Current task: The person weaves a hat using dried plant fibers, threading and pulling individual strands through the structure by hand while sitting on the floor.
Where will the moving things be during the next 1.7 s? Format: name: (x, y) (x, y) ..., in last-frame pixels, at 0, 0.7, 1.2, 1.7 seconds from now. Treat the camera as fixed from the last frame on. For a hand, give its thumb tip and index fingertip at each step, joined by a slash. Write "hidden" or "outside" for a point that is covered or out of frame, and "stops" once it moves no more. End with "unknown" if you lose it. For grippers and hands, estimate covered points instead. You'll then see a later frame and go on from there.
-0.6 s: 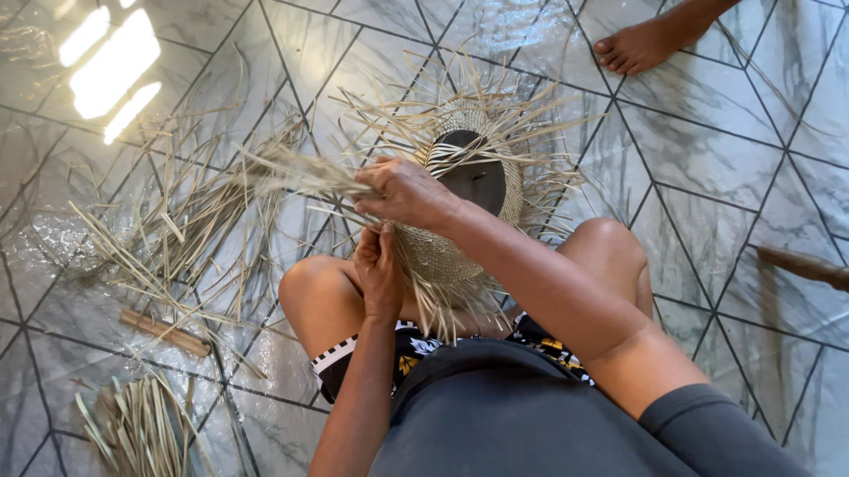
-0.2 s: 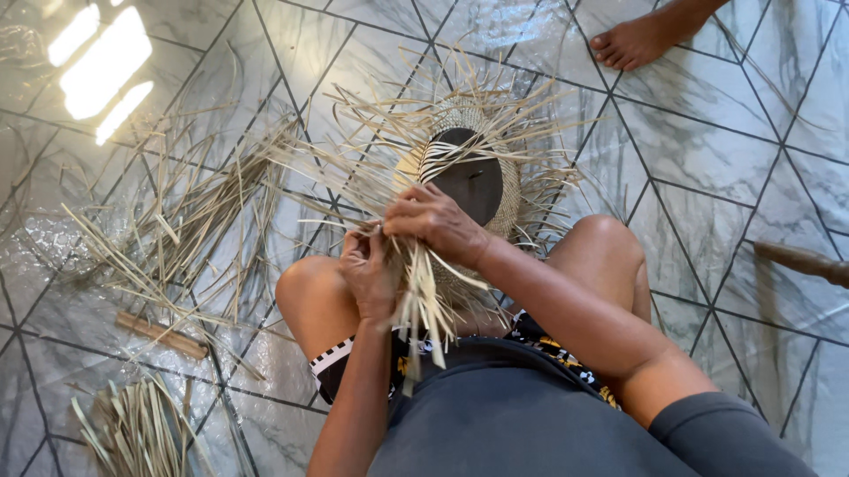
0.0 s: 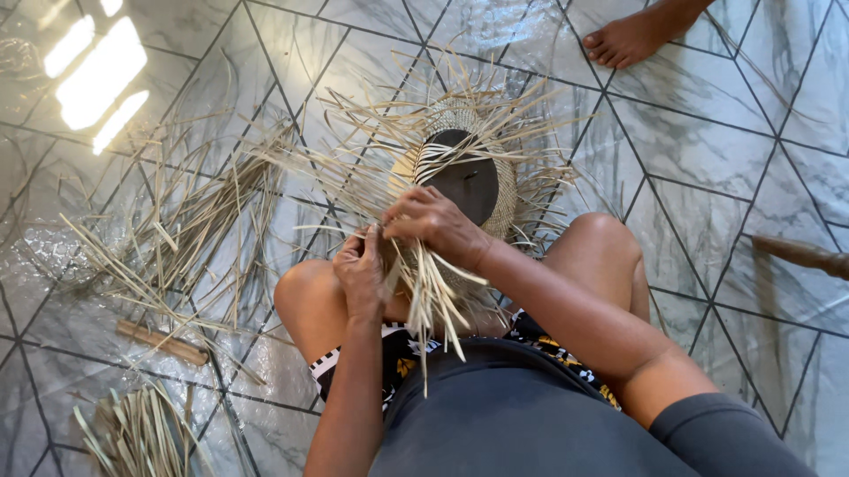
bunch of dried weaving strands: (427, 281) (389, 239) (439, 276) (335, 190)
right hand: (389, 235)/(387, 237) (381, 223)/(381, 219) (399, 227)/(392, 226) (368, 212)/(375, 208)

